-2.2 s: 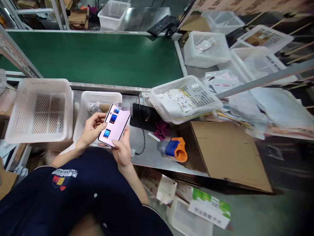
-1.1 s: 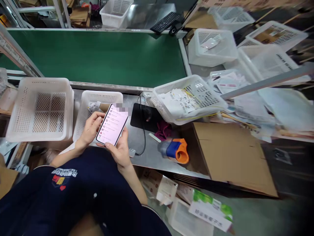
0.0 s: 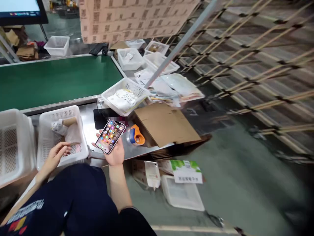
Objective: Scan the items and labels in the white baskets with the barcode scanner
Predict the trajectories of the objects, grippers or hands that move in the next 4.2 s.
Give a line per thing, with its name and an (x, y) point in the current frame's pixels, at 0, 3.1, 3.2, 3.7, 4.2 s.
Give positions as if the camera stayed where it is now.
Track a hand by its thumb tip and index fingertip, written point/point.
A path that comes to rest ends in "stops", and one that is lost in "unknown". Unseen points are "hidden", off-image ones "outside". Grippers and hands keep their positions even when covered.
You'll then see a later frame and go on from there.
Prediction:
smartphone: (110, 136) outside outside outside outside
right hand: (119, 135)/(107, 130) outside outside outside outside

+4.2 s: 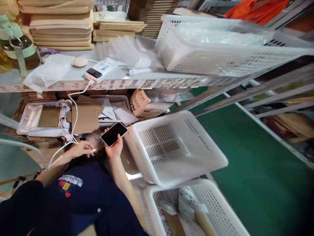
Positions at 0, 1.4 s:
left hand: (94, 151)/(92, 150) (100, 142)/(98, 143)
right hand: (117, 134)/(112, 130) (121, 132)/(110, 124)

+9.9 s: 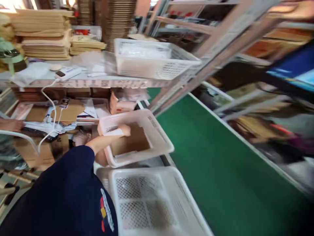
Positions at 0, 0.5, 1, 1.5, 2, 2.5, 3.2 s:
flat brown cardboard box: hidden (140, 151) (140, 151) (140, 151) (155, 149) outside outside
white barcode label: hidden hidden (120, 142) (203, 218) (157, 233) (157, 233) hidden

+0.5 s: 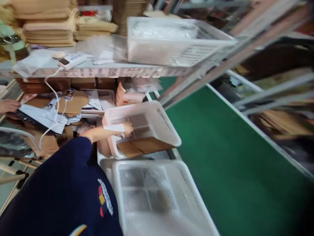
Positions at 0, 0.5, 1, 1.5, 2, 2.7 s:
gray barcode scanner: hidden outside (170, 229) outside outside outside
flat brown cardboard box: (143, 146) (143, 146) (143, 146) (166, 144) outside outside
white barcode label: hidden (127, 135) (218, 217) (166, 227) (166, 227) hidden
left hand: (131, 133)/(132, 130) (130, 126)/(132, 126) (181, 175)/(184, 179) (140, 138)/(142, 136) (145, 142)/(146, 138) (172, 173)/(171, 170)

